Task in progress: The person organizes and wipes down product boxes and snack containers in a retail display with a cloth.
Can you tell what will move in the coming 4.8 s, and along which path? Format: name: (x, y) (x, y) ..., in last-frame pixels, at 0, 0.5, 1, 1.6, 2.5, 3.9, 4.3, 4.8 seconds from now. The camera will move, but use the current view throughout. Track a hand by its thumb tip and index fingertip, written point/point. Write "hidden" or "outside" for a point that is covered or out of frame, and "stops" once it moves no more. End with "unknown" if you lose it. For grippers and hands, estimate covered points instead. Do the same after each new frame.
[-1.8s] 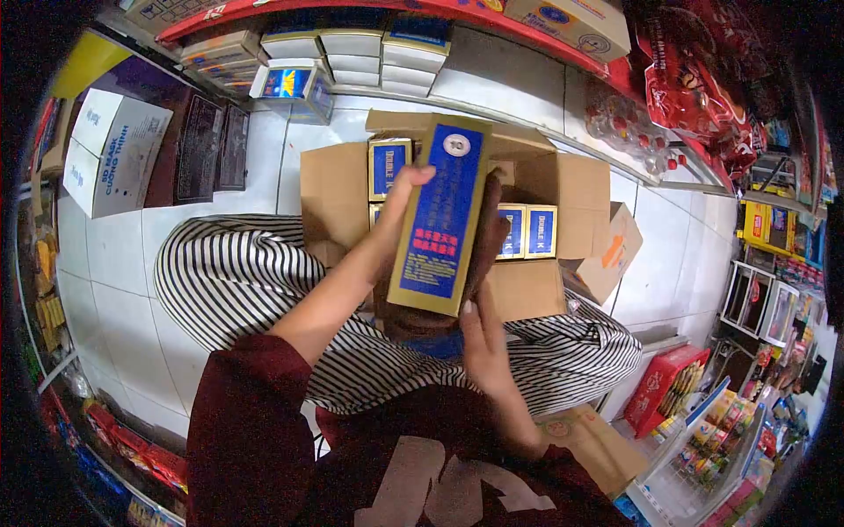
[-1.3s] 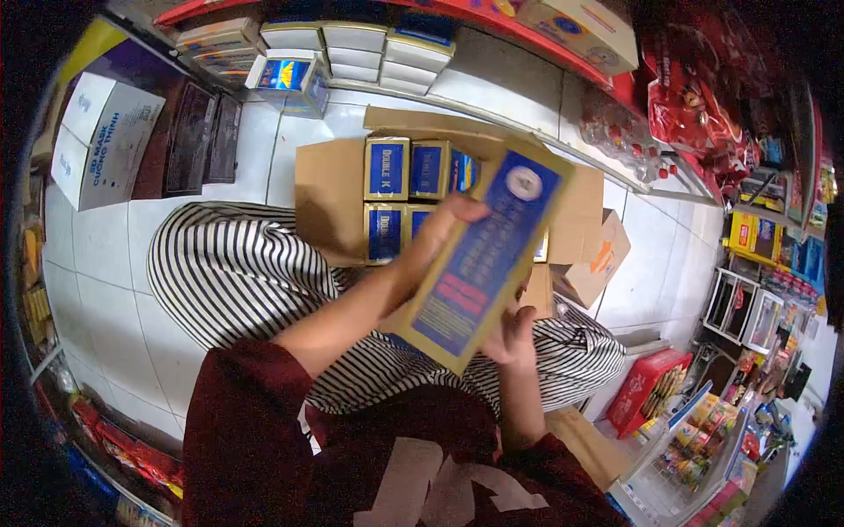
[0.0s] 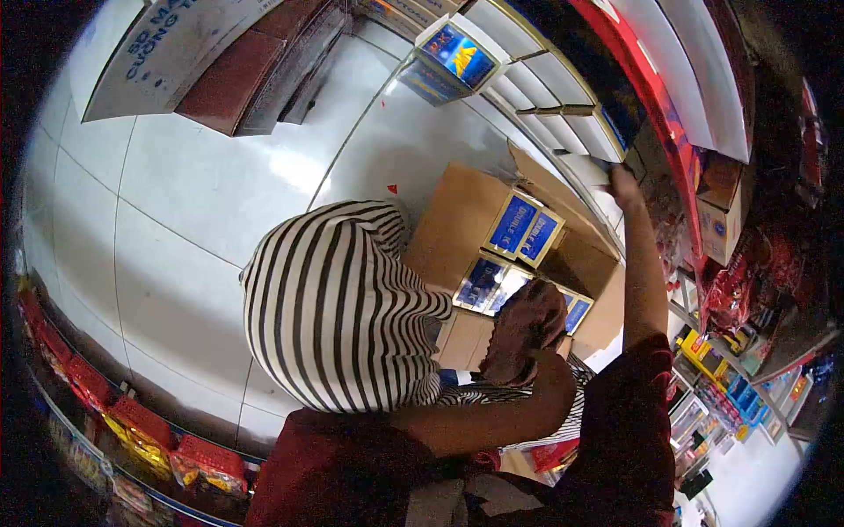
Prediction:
blue and gold Double K box: (609, 161) (593, 155) stops
blue and gold Double K box: (541, 237) (541, 237) (541, 237) (541, 238) (615, 322) (563, 366) (527, 343) (538, 368)
brown wiping cloth: (525, 329) (550, 312) (535, 321) (553, 337) (581, 378) (593, 416) (567, 334) (549, 394)
left hand: (573, 340)/(572, 315) (582, 324)/(581, 306) (564, 351)/(556, 329) (552, 347)/(552, 325) (627, 336)/(644, 261) (588, 347)/(576, 357) (549, 324)/(536, 326) (568, 353)/(551, 360)
right hand: (610, 158)/(603, 161) (589, 151)/(595, 147) (586, 152)/(599, 146) (552, 236)/(568, 223) (612, 350)/(648, 319) (599, 434)/(608, 427) (568, 364)/(570, 351) (552, 408)/(542, 392)

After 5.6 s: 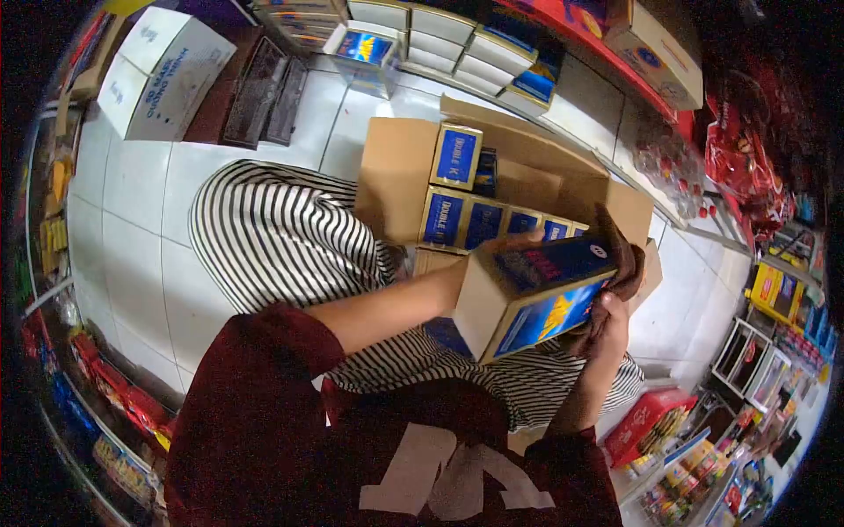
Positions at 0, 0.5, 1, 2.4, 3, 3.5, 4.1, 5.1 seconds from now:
blue and gold Double K box: (538, 292) (533, 303) (546, 288) (532, 268) (546, 262) (531, 244) (565, 152) (540, 74)
brown wiping cloth: (622, 263) (564, 331) (592, 290) (582, 258) (499, 364) (569, 267) (540, 252) (542, 264)
left hand: (547, 230)/(575, 265) (532, 273)/(554, 283) (532, 266)/(557, 273) (509, 225)/(543, 243) (530, 251)/(549, 249) (522, 229)/(546, 235) (538, 313)/(540, 278) (502, 294)/(509, 269)
right hand: (618, 293)/(603, 273) (551, 331)/(557, 307) (602, 269)/(598, 249) (579, 253)/(592, 226) (538, 325)/(527, 308) (575, 295)/(535, 271) (605, 188)/(591, 184) (532, 101)/(573, 81)

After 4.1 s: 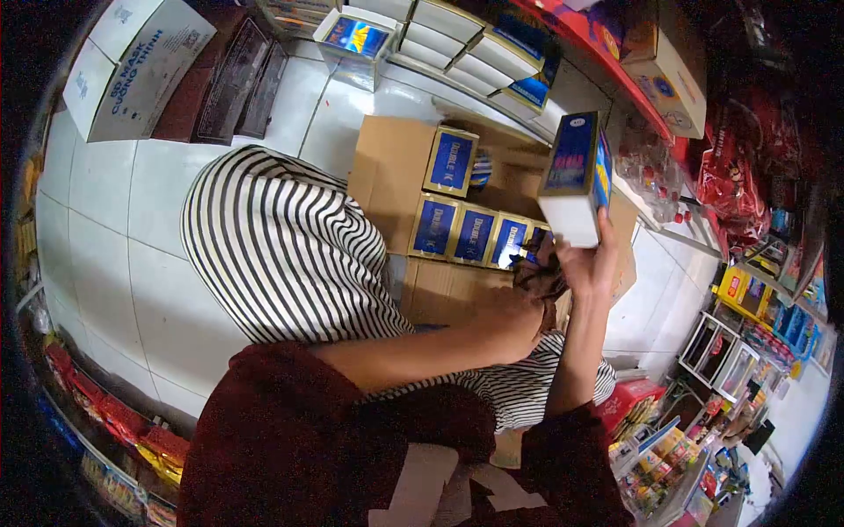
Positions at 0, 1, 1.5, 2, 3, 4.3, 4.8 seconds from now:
blue and gold Double K box: (576, 175) (543, 84) (545, 84) stops
brown wiping cloth: (541, 270) (539, 279) (539, 276) (540, 285) (556, 293) (578, 301) (563, 294)
small blue playing card packs: (481, 170) (481, 170) (481, 170) (481, 170) hidden (632, 199) (685, 85)
left hand: (534, 326)/(535, 292) (496, 305)/(502, 280) (493, 309)/(497, 288) (492, 314)/(495, 296) (496, 316)/(507, 289) (554, 240)/(544, 169) (526, 344)/(534, 288)
right hand: (606, 209)/(590, 202) (529, 107)/(572, 90) (539, 105)/(563, 96) (545, 90)/(567, 100) (491, 146)/(491, 151) (657, 217)/(636, 190) (719, 154)/(665, 130)

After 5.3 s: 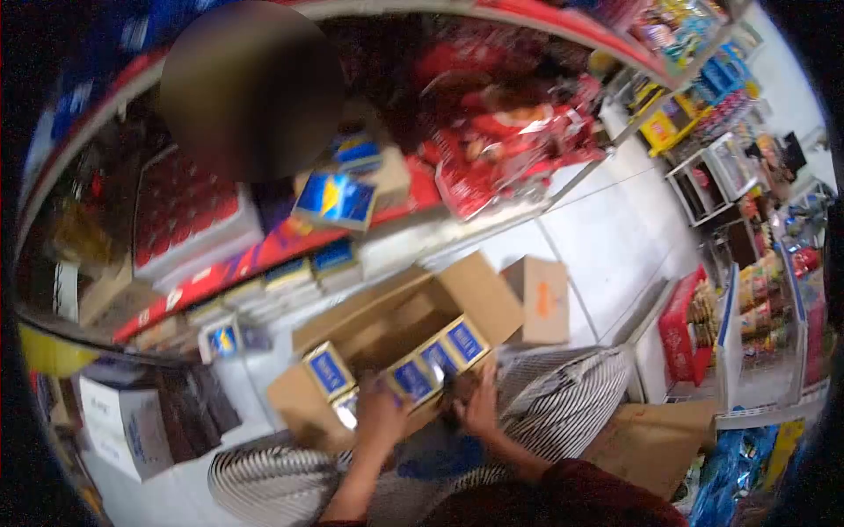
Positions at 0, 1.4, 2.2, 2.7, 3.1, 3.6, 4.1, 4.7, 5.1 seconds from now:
blue and gold Double K box: (328, 370) (378, 410) (419, 370) (420, 394) (398, 383) (348, 386) (366, 389) (385, 401) (365, 386)
brown wiping cloth: (462, 391) (422, 352) (469, 316) (440, 351) (439, 341) (421, 382) (438, 410) (453, 358) (435, 430)
left hand: (414, 401)/(383, 370) (392, 420)/(340, 380) (329, 389)/(359, 373) (351, 387)/(370, 370) (340, 386)/(357, 368) (340, 380)/(354, 365) (362, 394)/(378, 384) (364, 387)/(376, 368) (375, 392)/(384, 374)
right hand: (454, 401)/(483, 369) (413, 355)/(432, 312) (451, 320)/(435, 309) (430, 346)/(408, 329) (433, 341)/(423, 319) (403, 418)/(399, 369) (415, 411)/(400, 377) (435, 382)/(418, 357) (410, 409)/(382, 396)

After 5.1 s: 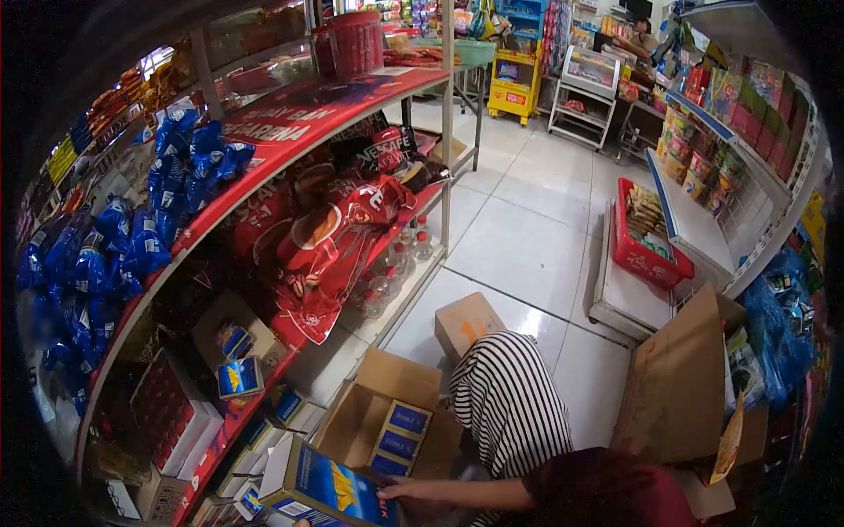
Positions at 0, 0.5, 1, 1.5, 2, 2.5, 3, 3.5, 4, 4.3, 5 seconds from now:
blue and gold Double K box: (330, 487) (324, 489) (406, 482) (330, 497) (394, 523) (352, 450) (318, 473) (308, 486) (320, 475) (313, 477) (352, 458)
brown wiping cloth: (402, 498) (361, 463) (382, 391) (417, 502) (440, 513) (429, 481) (370, 465) (332, 467) (294, 451) (316, 465) (358, 428)
left hand: (328, 489)/(341, 473) (286, 489)/(296, 476) (399, 488)/(368, 461) (288, 503)/(289, 490) (336, 482)/(326, 465) (365, 479)/(338, 463) (271, 503)/(287, 476) (267, 508)/(280, 480) (283, 499)/(293, 472) (283, 502)/(290, 474) (314, 475)/(331, 453)
right hand: (376, 490)/(364, 489) (365, 497)/(369, 467) (393, 405)/(381, 391) (366, 478)/(350, 491) (384, 493)/(368, 508) (392, 443)/(378, 453) (311, 435)/(306, 436) (328, 484)/(320, 446) (291, 474)/(264, 444) (334, 510)/(299, 493) (340, 439)/(330, 406)

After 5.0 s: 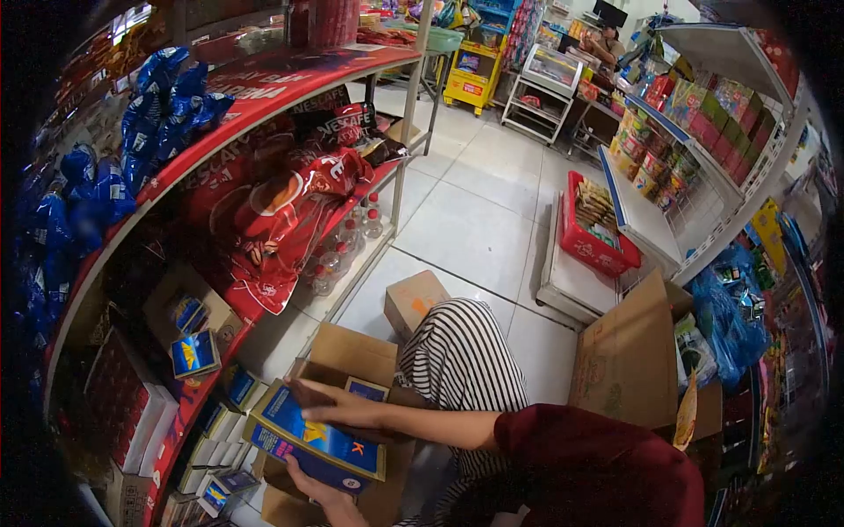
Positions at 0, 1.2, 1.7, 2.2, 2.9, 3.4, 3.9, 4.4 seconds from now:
blue and gold Double K box: (316, 437) (304, 446) (364, 468) (303, 460) (292, 459) (295, 454) (297, 457) (284, 460)
brown wiping cloth: (323, 402) (316, 436) (308, 421) (317, 442) (318, 441) (345, 442) (371, 459) (324, 443)
left hand: (281, 458)/(294, 434) (299, 459)/(308, 444) (300, 465)/(308, 447) (285, 478)/(288, 460) (262, 490)/(271, 471) (272, 485)/(281, 466) (273, 485)/(277, 468) (279, 481)/(285, 461)
right hand: (306, 414)/(291, 381) (330, 484)/(295, 465) (321, 436)/(289, 400) (320, 455)/(285, 423) (324, 451)/(309, 425) (324, 438)/(320, 437) (328, 442)/(330, 456) (327, 451)/(311, 438)

